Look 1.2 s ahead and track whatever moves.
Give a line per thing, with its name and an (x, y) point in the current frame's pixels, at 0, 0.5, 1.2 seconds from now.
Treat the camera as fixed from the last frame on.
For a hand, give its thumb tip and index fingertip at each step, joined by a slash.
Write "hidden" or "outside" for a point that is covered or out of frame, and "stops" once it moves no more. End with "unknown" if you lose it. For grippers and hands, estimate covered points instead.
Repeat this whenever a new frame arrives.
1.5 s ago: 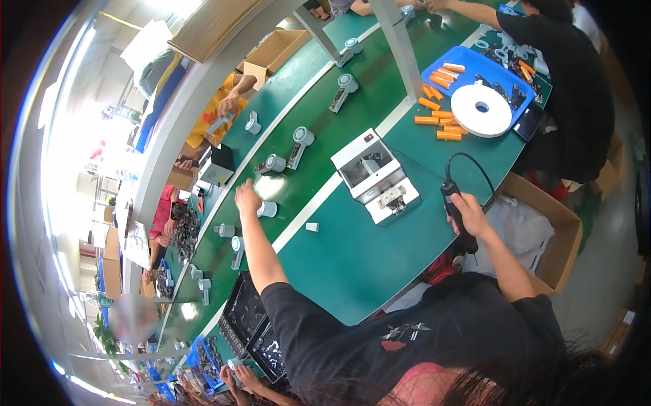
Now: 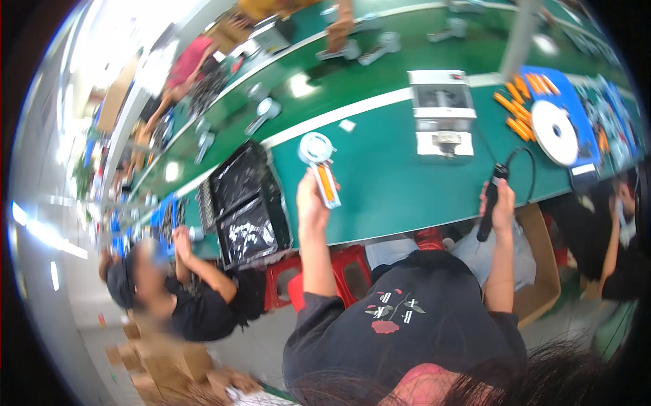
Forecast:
light blue handheld fan: (320, 165) (194, 208) (210, 213)
left hand: (306, 170)/(324, 166) (200, 206)/(199, 211) (261, 123)/(253, 113)

